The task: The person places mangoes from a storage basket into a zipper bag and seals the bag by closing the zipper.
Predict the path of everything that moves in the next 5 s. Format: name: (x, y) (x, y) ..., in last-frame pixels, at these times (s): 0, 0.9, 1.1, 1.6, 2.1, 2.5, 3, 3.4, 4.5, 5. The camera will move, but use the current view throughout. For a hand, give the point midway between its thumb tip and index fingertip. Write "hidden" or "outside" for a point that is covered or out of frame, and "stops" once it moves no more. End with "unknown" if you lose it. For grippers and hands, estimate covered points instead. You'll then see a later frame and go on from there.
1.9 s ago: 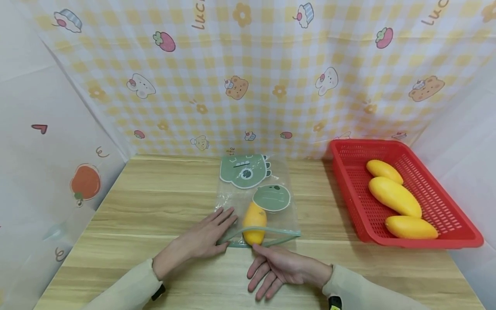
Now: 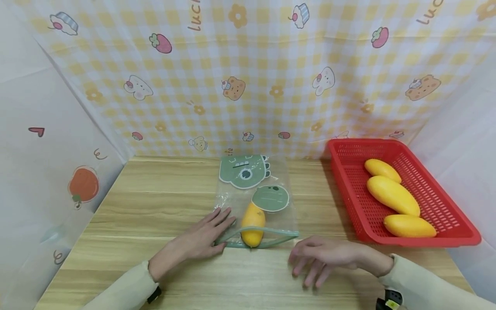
right hand: (293, 259) (315, 228) (322, 221) (338, 212) (362, 204) (381, 213) (397, 221) (403, 228) (404, 229) unknown

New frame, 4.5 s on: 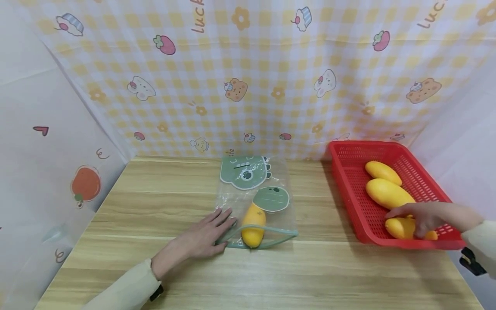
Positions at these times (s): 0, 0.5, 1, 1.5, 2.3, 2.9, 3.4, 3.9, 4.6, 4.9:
yellow mango: (410, 229) (409, 229) (409, 228) (410, 221) (400, 212) (395, 205) (387, 198) (379, 195) (362, 194) (353, 195)

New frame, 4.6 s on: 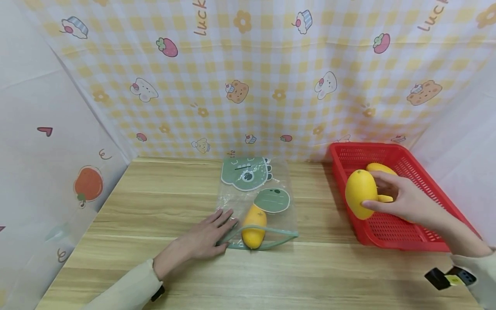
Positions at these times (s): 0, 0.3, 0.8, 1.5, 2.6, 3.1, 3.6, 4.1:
yellow mango: (362, 195) (353, 196) (339, 200) (323, 209) (308, 229) (303, 240) (293, 259) (284, 271)
right hand: (361, 190) (352, 194) (337, 195) (321, 205) (306, 226) (299, 235) (289, 251) (279, 265)

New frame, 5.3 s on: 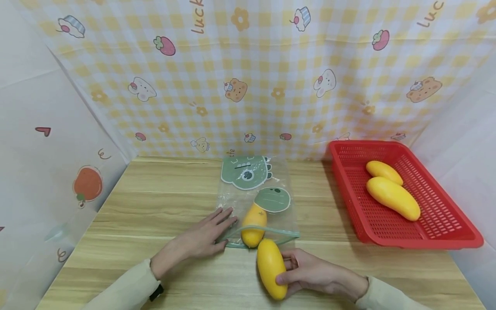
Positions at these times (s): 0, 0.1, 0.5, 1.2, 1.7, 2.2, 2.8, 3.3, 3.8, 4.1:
yellow mango: (272, 269) (272, 267) (272, 262) (273, 254) (273, 250) (273, 247) (274, 247) (274, 247) (273, 245) (273, 240)
right hand: (269, 275) (269, 273) (269, 268) (270, 267) (270, 263) (271, 262) (271, 263) (271, 265) (269, 268) (267, 269)

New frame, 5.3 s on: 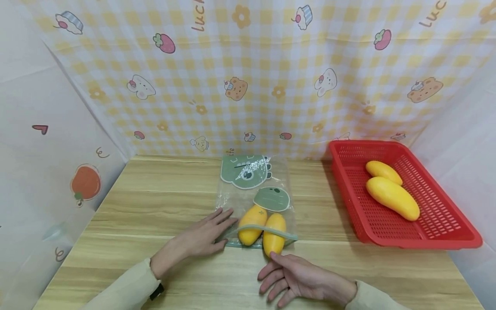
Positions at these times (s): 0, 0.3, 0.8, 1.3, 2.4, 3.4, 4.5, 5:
right hand: (262, 270) (260, 268) (260, 267) (262, 266) (272, 261) (277, 257) (277, 255) (271, 260)

